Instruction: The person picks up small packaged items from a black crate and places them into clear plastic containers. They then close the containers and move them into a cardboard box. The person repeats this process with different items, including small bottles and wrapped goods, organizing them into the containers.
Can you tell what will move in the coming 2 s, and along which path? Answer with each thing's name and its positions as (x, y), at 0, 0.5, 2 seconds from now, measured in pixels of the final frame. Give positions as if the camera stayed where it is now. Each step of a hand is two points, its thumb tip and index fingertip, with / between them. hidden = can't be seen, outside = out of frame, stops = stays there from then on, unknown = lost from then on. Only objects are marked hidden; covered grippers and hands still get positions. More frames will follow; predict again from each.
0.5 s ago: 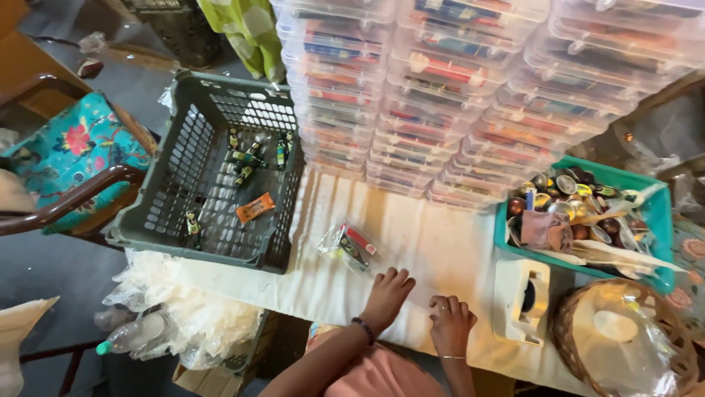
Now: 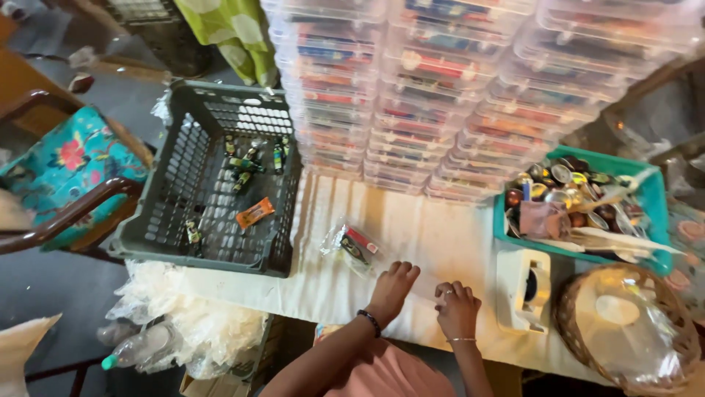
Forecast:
clear packet with red box and small bottle: (354, 246) (354, 246) (421, 274)
left hand: (402, 289)/(413, 279) (388, 276)/(400, 254) (425, 311)/(429, 313)
right hand: (439, 309)/(440, 298) (435, 351)/(430, 332) (428, 262)/(426, 261)

